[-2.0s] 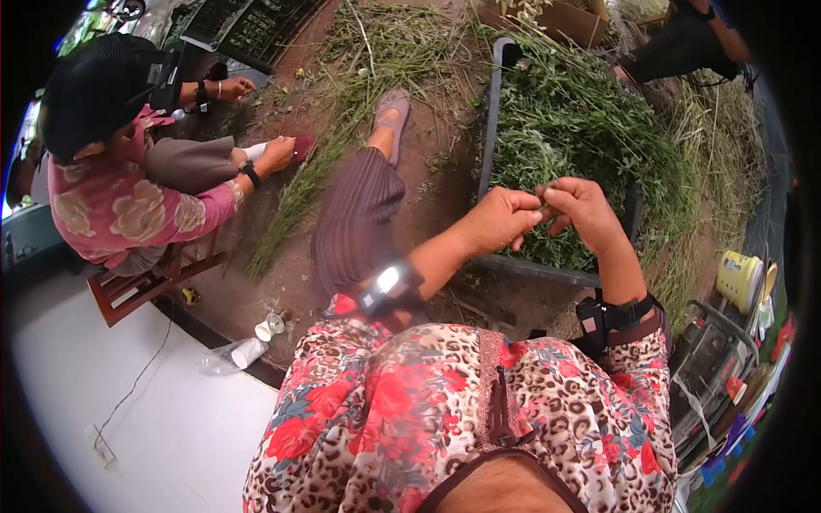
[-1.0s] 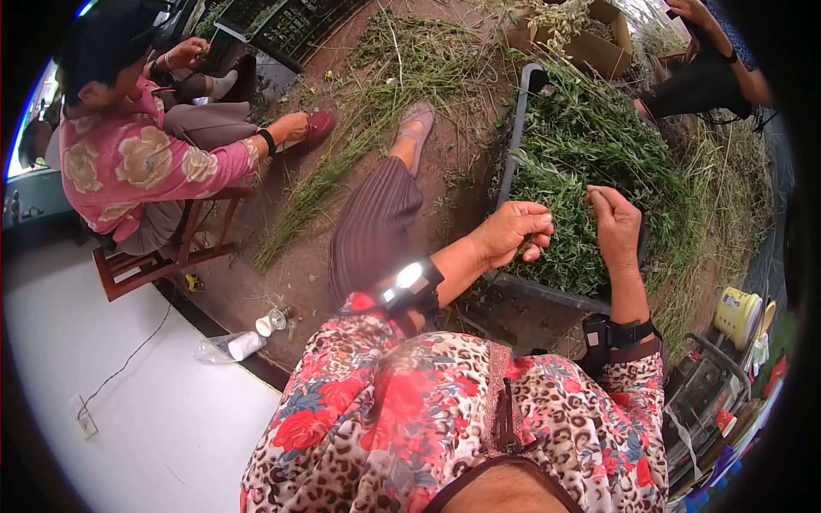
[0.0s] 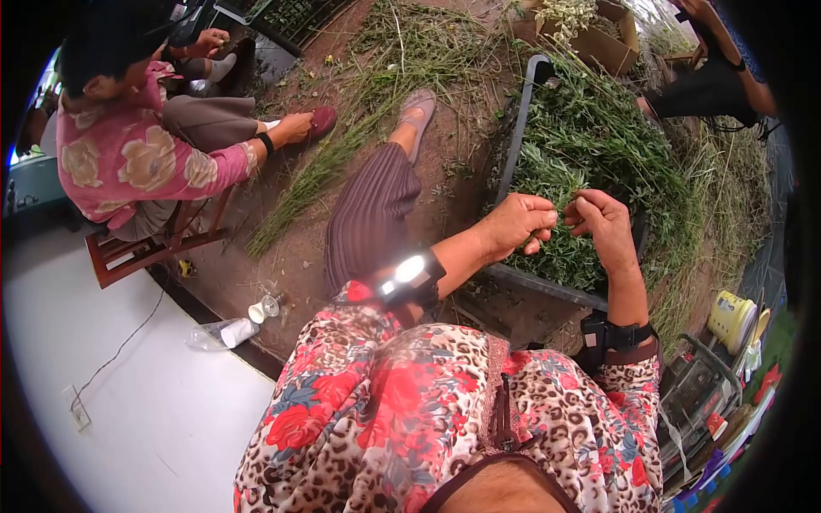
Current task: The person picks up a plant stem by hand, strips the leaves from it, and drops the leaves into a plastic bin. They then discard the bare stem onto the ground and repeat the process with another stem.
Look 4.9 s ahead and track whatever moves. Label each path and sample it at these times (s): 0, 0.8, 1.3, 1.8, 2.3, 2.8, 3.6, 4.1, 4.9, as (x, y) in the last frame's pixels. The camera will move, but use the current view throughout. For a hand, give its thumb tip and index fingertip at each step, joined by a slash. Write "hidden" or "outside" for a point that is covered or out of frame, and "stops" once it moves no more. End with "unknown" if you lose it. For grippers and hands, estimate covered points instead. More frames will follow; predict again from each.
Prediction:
leafy green plant stem: (562, 209) (560, 201) (560, 205) (560, 207) (556, 213) (554, 215) (561, 215) (560, 183) (575, 211)
left hand: (555, 216)/(552, 226) (554, 214)/(553, 223) (556, 218)/(554, 229) (554, 217)/(554, 225) (545, 227)/(537, 236) (549, 228)/(538, 230) (551, 223)/(541, 233) (549, 195)/(552, 200) (556, 221)/(562, 226)
right hand: (581, 199)/(571, 194) (597, 190)/(588, 176) (568, 205)/(568, 216) (609, 185)/(606, 186) (571, 215)/(581, 184) (567, 211)/(572, 210) (602, 190)/(597, 181) (602, 207)/(595, 189) (602, 197)/(582, 198)

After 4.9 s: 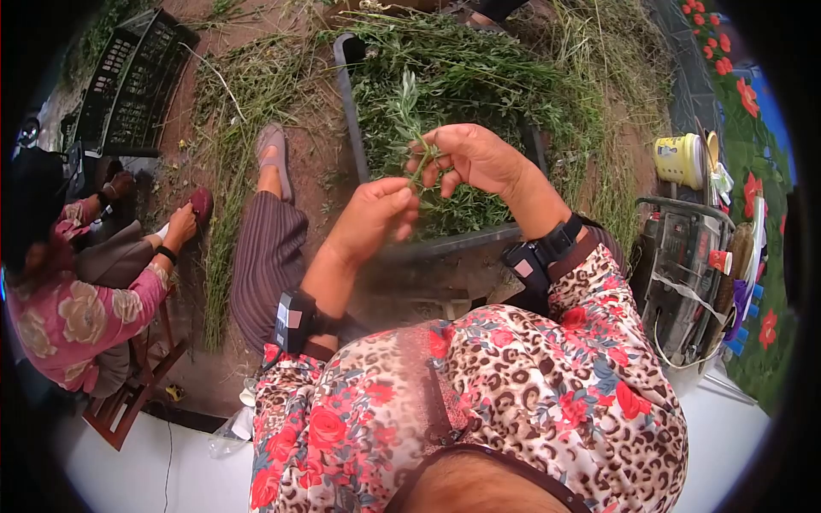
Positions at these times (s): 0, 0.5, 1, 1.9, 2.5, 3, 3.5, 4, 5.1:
leafy green plant stem: (418, 169) (415, 179) (410, 176) (411, 177) (407, 179) (408, 182) (404, 177) stops
left hand: (405, 189)/(419, 189) (413, 199)/(417, 203) (411, 193)/(411, 206) (409, 192)/(411, 202) (399, 185)/(406, 198) (408, 195)/(414, 208) (407, 185)/(416, 190) (408, 185)/(422, 172) (394, 181)/(407, 190)
right hand: (434, 140)/(418, 152) (426, 163)/(417, 166) (427, 154)/(419, 151) (427, 167)/(421, 171) (422, 160)/(408, 171) (421, 162)/(400, 169) (414, 165)/(409, 166) (412, 165)/(400, 164) (407, 176)/(402, 180)

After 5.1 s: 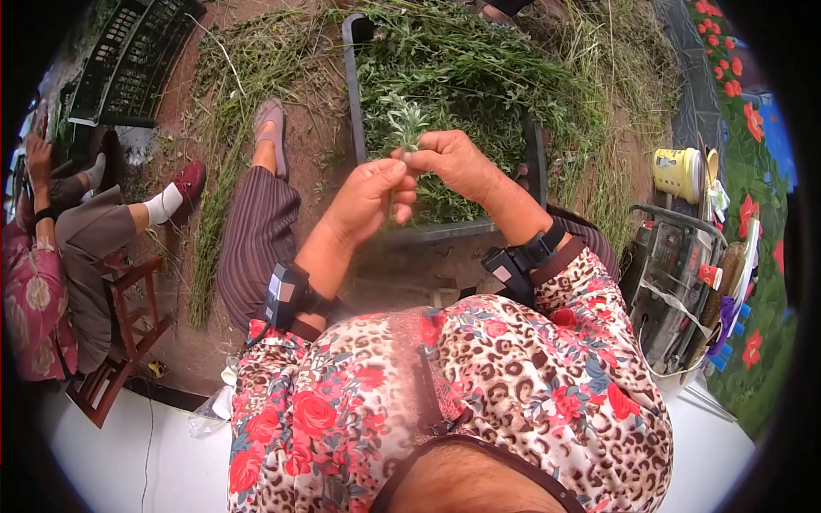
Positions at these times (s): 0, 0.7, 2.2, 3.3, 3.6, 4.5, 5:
left hand: (395, 164)/(407, 174) (398, 161)/(408, 174) (404, 167)/(411, 180) (399, 168)/(407, 181) (401, 171)/(410, 185) (399, 171)/(412, 183) (405, 178)/(412, 189)
right hand: (409, 160)/(403, 164) (412, 155)/(421, 159) (416, 146)/(406, 115) (423, 143)/(406, 109) (422, 146)/(409, 114) (432, 145)/(416, 99) (445, 127)/(444, 91)

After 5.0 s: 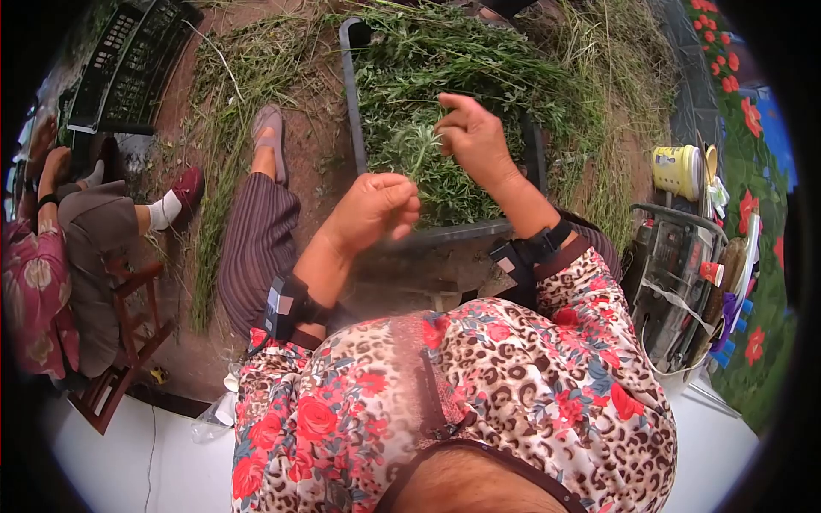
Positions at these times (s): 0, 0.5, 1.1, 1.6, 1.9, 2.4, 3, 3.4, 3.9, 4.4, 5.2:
right hand: (444, 130)/(442, 94) (430, 148)/(419, 112) (432, 149)/(422, 110) (428, 157)/(406, 125) (425, 154)/(409, 117) (429, 151)/(415, 117) (436, 147)/(422, 108) (429, 148)/(418, 110) (431, 145)/(419, 113) (451, 135)/(438, 103) (439, 142)/(422, 104)

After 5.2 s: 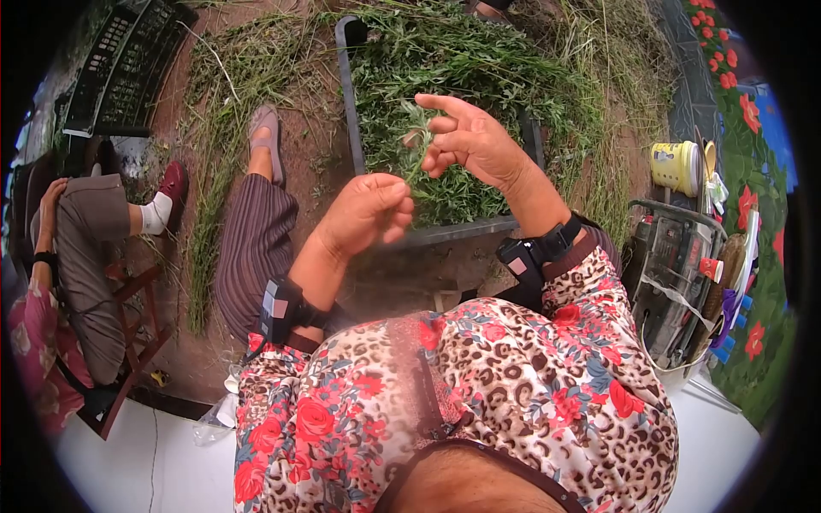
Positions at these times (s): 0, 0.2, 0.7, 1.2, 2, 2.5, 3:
leafy green plant stem: (418, 164) (419, 162) (417, 164) (420, 167) (399, 169) (357, 163) (341, 167)
left hand: (397, 185)/(404, 193) (396, 183)/(406, 191) (402, 185)/(405, 195) (405, 190)/(409, 198) (396, 182)/(400, 190) (352, 149)/(360, 153) (323, 140)/(333, 140)
right hand: (438, 142)/(420, 103) (436, 139)/(419, 104) (451, 123)/(439, 101) (434, 151)/(418, 106) (465, 118)/(461, 92) (437, 127)/(424, 110) (384, 259)/(375, 252)

